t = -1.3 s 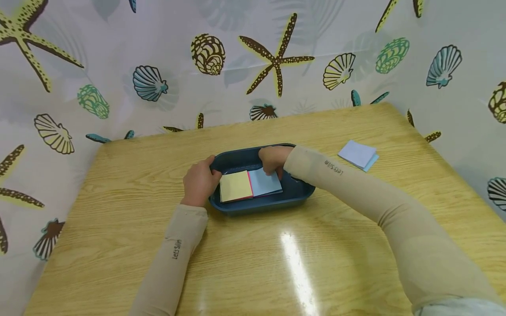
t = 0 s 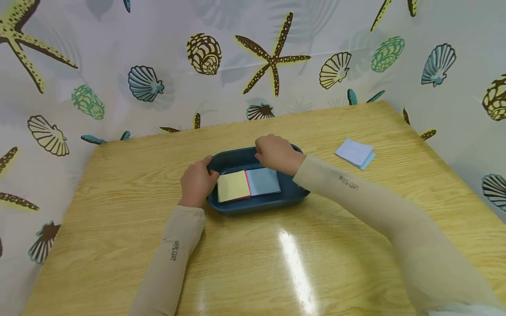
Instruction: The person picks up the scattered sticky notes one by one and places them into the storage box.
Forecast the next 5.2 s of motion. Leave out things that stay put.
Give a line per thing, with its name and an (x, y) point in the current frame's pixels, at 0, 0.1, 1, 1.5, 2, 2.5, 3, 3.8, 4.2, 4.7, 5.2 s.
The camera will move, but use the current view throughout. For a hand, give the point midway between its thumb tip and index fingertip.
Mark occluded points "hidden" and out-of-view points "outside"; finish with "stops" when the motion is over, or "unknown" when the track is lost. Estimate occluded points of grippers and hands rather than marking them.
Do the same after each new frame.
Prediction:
lavender sticky note: (354, 152) (354, 152) (353, 153) (353, 152) (352, 151) (348, 150) (325, 120) (273, 156) (266, 171) (263, 177) (264, 180)
right hand: (261, 156) (267, 147) (350, 150) (353, 150) (352, 144) (349, 140) (325, 112) (271, 144) (263, 158) (260, 161) (260, 160)

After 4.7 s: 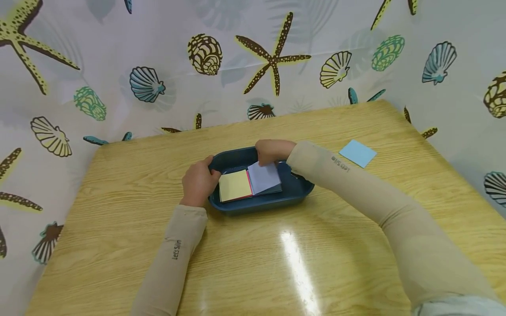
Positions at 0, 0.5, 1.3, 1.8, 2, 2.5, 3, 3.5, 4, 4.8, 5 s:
light blue sticky note: (357, 154) (357, 154) (357, 154) (357, 154) (357, 154) (357, 154) (362, 154) (363, 156) (349, 138) (289, 148) (279, 153)
right hand: (261, 161) (261, 160) (259, 165) (258, 161) (260, 150) (329, 135) (351, 152) (356, 149) (346, 124) (284, 133) (275, 140)

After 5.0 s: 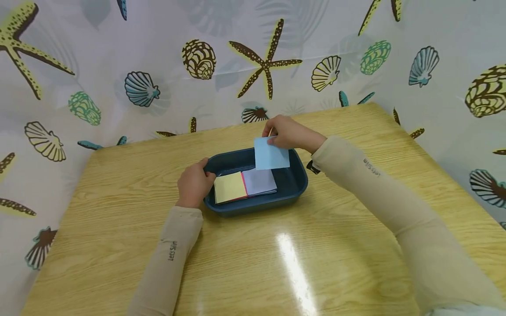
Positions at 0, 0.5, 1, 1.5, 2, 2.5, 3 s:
light blue sticky note: (271, 153) (260, 172) (260, 180) (259, 181) (258, 183) (260, 180) hidden
right hand: (268, 142) (256, 162) (257, 165) (255, 171) (255, 169) (299, 167) unknown

